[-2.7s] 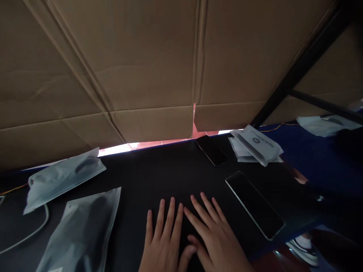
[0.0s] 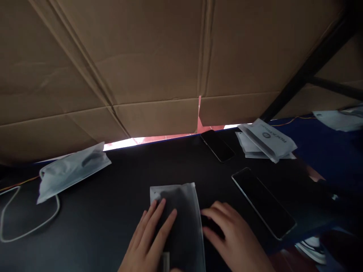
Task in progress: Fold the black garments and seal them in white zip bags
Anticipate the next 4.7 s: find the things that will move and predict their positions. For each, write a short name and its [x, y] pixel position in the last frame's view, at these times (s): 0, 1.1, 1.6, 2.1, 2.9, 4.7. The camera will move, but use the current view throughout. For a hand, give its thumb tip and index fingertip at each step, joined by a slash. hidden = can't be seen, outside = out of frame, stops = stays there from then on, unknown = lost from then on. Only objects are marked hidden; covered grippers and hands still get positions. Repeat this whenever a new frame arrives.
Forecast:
translucent white zip bag with barcode label: [177, 228] hidden [79, 231] stops
black garment: [180, 233] [196, 222] [192, 226] [166, 231] [169, 232] [174, 227]
right hand: [205, 222]/[198, 215] [226, 218]/[218, 198] [213, 216]/[207, 209] [218, 222]/[213, 216] [218, 205]/[211, 208] [204, 162]/[204, 166]

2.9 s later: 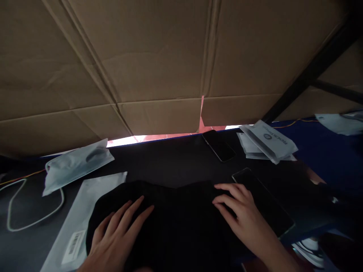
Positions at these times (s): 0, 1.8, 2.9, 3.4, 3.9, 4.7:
black garment: [170, 227] [176, 223] [174, 219] [166, 218] [183, 214] [182, 217]
left hand: [149, 256]/[151, 209] [151, 179]/[150, 174] unknown
right hand: [218, 203]/[212, 205] [205, 161]/[206, 164] [231, 217]/[227, 205] [209, 217]/[202, 210] [219, 219]/[212, 211] [227, 215]/[219, 210]

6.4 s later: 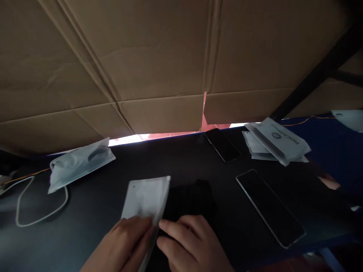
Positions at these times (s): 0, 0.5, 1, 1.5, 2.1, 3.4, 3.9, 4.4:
translucent white zip bag with barcode label: hidden [143, 222] [136, 219] [139, 223] [149, 227] [156, 236] [160, 241] [161, 249]
black garment: [193, 208] [193, 208] [187, 224] [187, 219] [176, 226] [164, 236] [168, 237] [168, 244]
right hand: [172, 238]/[162, 240] [160, 251]/[163, 254] [203, 227]/[186, 212] [165, 247]/[162, 243] [143, 271]/[148, 263] [177, 271]/[174, 244] unknown

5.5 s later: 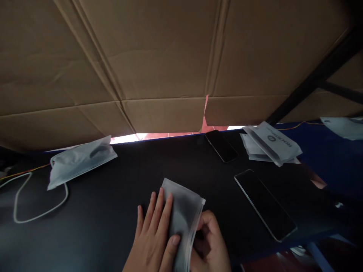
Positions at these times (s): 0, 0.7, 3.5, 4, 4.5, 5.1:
translucent white zip bag with barcode label: [175, 228] [179, 231] [105, 214] [139, 208] [172, 215] [173, 219]
black garment: [177, 228] [180, 235] [111, 215] [141, 211] [176, 214] [176, 218]
left hand: [168, 230]/[171, 200] [191, 192]/[196, 183] [173, 221]/[177, 193] [144, 215]/[143, 188] [154, 252]/[171, 231] unknown
right hand: [182, 237]/[190, 231] [200, 239]/[194, 244] [203, 222]/[196, 198] [203, 222]/[195, 199] [206, 227]/[193, 213] unknown

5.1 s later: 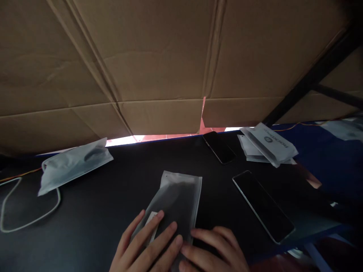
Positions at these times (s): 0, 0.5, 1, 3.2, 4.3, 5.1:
translucent white zip bag with barcode label: [170, 223] [170, 228] [174, 224] [93, 212] stops
black garment: [174, 222] [174, 228] [179, 226] [171, 230] [178, 218] [171, 229]

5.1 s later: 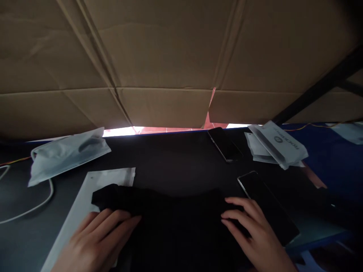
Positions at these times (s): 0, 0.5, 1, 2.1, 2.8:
black garment: [173, 230] [173, 234] [171, 223] [172, 212] [170, 212]
right hand: [226, 220]/[222, 218] [235, 245]/[226, 238] [231, 253]/[218, 243] [207, 231]/[202, 206] [207, 230]/[202, 205]

